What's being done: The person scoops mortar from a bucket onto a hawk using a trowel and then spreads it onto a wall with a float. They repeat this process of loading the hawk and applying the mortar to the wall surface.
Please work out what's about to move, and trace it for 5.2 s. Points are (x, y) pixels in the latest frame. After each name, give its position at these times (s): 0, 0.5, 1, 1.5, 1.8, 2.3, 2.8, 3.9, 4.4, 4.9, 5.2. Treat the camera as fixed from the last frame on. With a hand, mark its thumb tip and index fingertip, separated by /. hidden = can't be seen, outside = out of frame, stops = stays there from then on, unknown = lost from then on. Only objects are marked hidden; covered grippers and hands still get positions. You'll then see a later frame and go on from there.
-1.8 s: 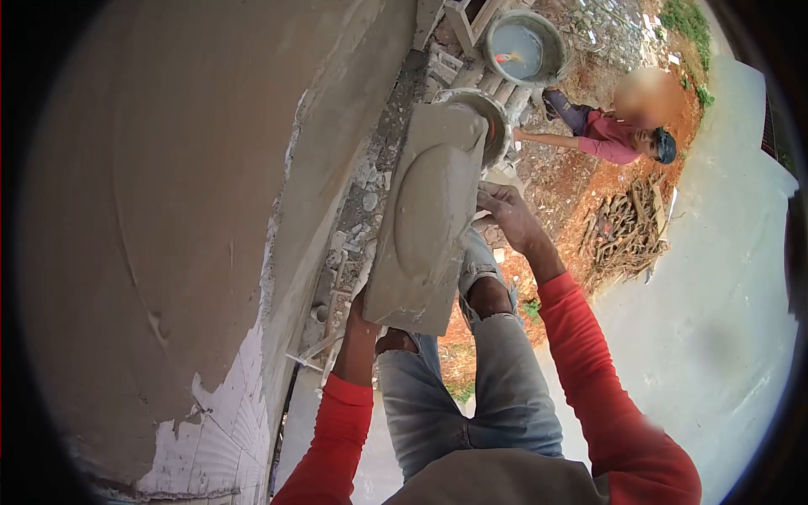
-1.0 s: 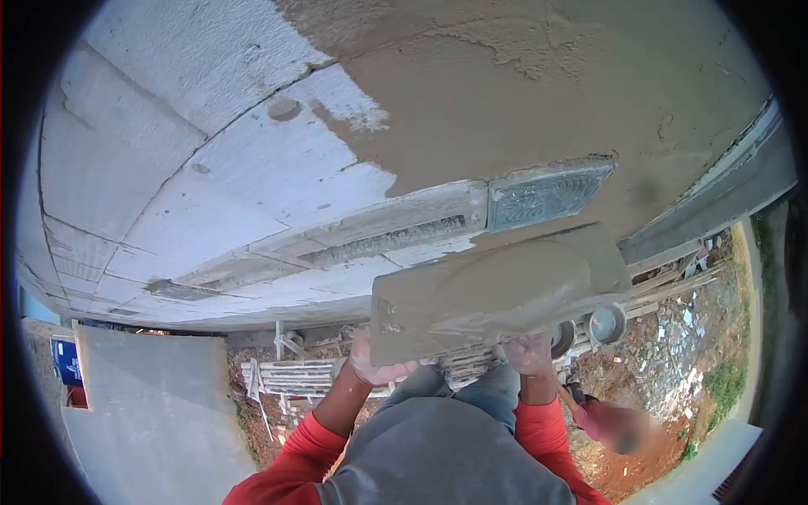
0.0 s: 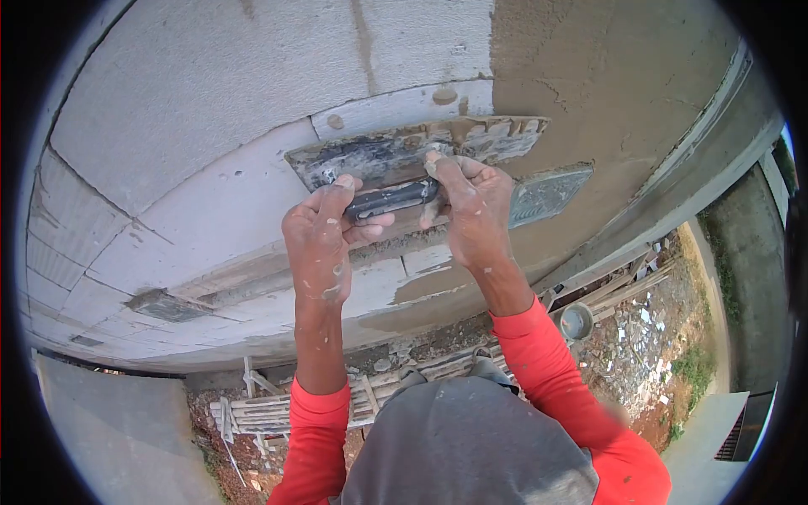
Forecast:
rectangular plastering float with black handle: (410, 151) (482, 163) (496, 194) (487, 107) (413, 152) (437, 163) hidden (526, 47) outside (677, 12) hidden
left hand: (342, 181)/(358, 181) (432, 183)/(430, 154) (454, 209)/(453, 207) (397, 134)/(411, 135) (339, 179)/(358, 176) (382, 188)/(396, 189) outside (407, 49)/(440, 56) outside (492, 229)/(494, 226) (463, 235)/(469, 231)
right hand: (434, 160)/(425, 170) (529, 159)/(509, 149) (514, 189)/(503, 195) (534, 112)/(509, 132) (435, 151)/(427, 173) (469, 164)/(454, 173) outside (592, 49)/(558, 62) outside/(562, 21) (696, 11)/outside unknown

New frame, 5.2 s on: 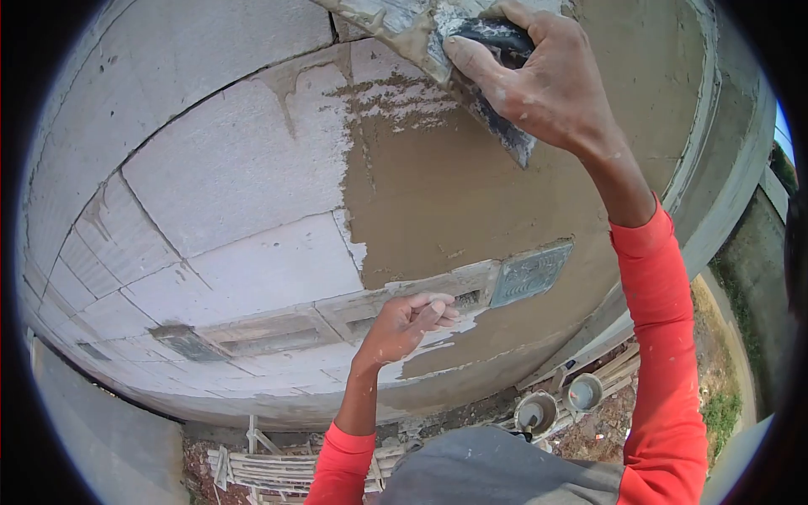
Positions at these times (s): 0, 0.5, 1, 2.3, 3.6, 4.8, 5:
rectangular plastering float with black handle: (436, 44) (409, 164) hidden hidden (512, 402) (533, 408) (531, 406)
left hand: (442, 303)/(451, 302) (414, 326)/(422, 327) (409, 335)/(419, 336) (398, 393)/(404, 394) (506, 411)/(508, 413) (534, 406)/(534, 404) (534, 403)/(534, 402)
right hand: (454, 47)/(473, 38) (437, 187)/(448, 169) outside/(535, 9) (536, 99)/(553, 121) (531, 433)/(536, 441) (544, 434)/(545, 435) (536, 437)/(539, 438)

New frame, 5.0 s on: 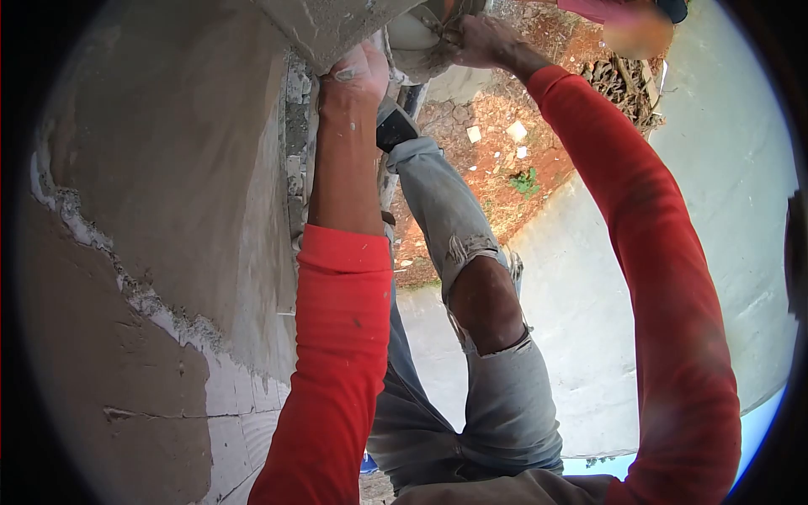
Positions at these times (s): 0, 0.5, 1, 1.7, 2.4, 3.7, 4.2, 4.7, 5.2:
rectangular plastering float with black handle: (335, 19) (217, 72) (381, 69) (372, 71) (302, 145) hidden hidden hidden hidden
pointed trowel with wooden handle: (423, 40) (385, 27) (426, 85) (430, 124) (402, 45) hidden hidden (426, 499) (426, 499)
left hand: (327, 10)/outside (232, 121)/(241, 91) (347, 140)/(372, 124) (336, 155)/(354, 131) (274, 265)/(293, 240) outside outside unknown
right hand: (451, 49)/(461, 38) (423, 74)/(418, 64) (433, 228)/(441, 201) (426, 288)/(448, 247) (423, 77)/(451, 56) unknown

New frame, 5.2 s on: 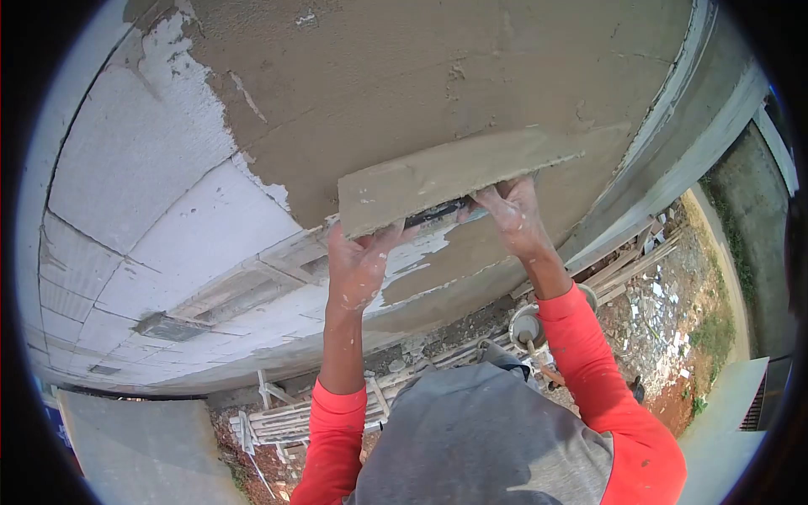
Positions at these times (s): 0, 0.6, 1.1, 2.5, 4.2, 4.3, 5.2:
rectangular plastering float with black handle: (448, 177) outside (305, 22) hidden hidden hidden outside
left hand: (394, 210)/(392, 184) outside (202, 112)/(238, 97) unknown
right hand: (473, 172)/(461, 167) outside (320, 11)/(321, 43) unknown

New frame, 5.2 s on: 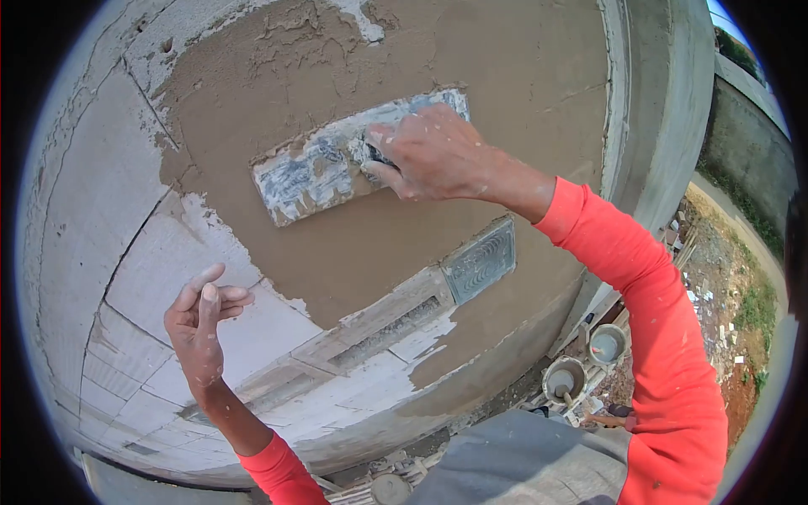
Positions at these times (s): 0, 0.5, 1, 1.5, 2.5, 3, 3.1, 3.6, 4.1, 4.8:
rectangular plastering float with black handle: (360, 154) (438, 9) (428, 98) (448, 75) (534, 125) (415, 134) (387, 87) (593, 99) (573, 353) (533, 391)
left hand: (209, 284)/(218, 267) (116, 313)/(116, 300) (99, 235)/(98, 225) (110, 223)/(105, 217) (119, 222)/(113, 221) (119, 215)/(113, 213) (118, 216)/(112, 212) (138, 248)/(128, 239) (545, 387)/(546, 383) (531, 392)/(524, 394)
right hand: (385, 170)/(396, 140) outside (457, 112)/(473, 106) (461, 101)/(483, 109) (550, 145)/(562, 146) (434, 147)/(453, 146) (409, 99)/(431, 97) (602, 68)/(604, 76) (577, 373)/(571, 379) (593, 397)/(591, 402)

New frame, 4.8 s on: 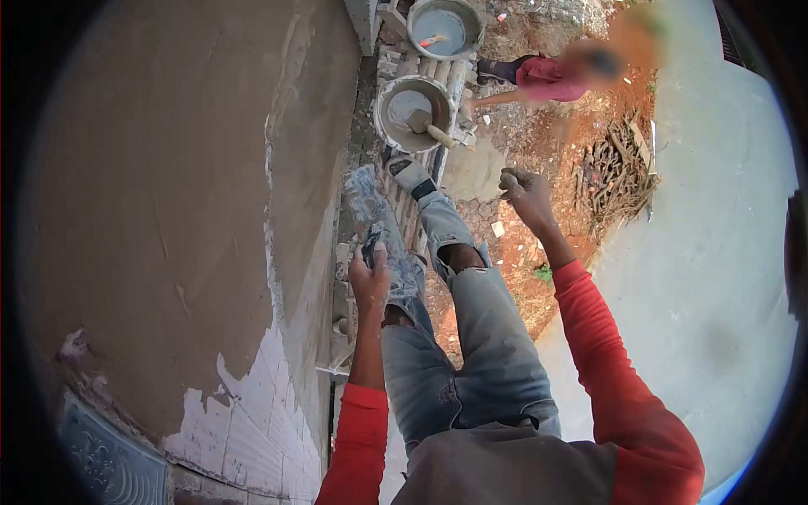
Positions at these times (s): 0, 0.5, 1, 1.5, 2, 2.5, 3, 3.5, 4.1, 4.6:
rectangular plastering float with black handle: (383, 234) (390, 209) (422, 151) (412, 146) (414, 153) (423, 156) (423, 162) (418, 157) (358, 120) (399, 115)
pointed trowel with wooden handle: (425, 125) (414, 121) (436, 131) (470, 134) (491, 152) (440, 128) (430, 134) (431, 151) (422, 101) (432, 138)
left hand: (381, 246)/(373, 246) (373, 222)/(386, 213) (411, 155)/(419, 153) (401, 147)/(410, 143) (401, 158)/(409, 154) (407, 158)/(416, 157) (409, 162)/(418, 160) (401, 160)/(412, 159) (363, 135)/(352, 124) (399, 126)/(390, 113)
right hand: (500, 178)/(498, 178) (417, 127)/(423, 135) (456, 168)/(457, 153) (489, 164)/(479, 162) (507, 178)/(501, 181) (461, 150)/(463, 141) (449, 157)/(450, 148) (456, 178)/(456, 167) (434, 117)/(440, 115) (449, 150)/(450, 147)

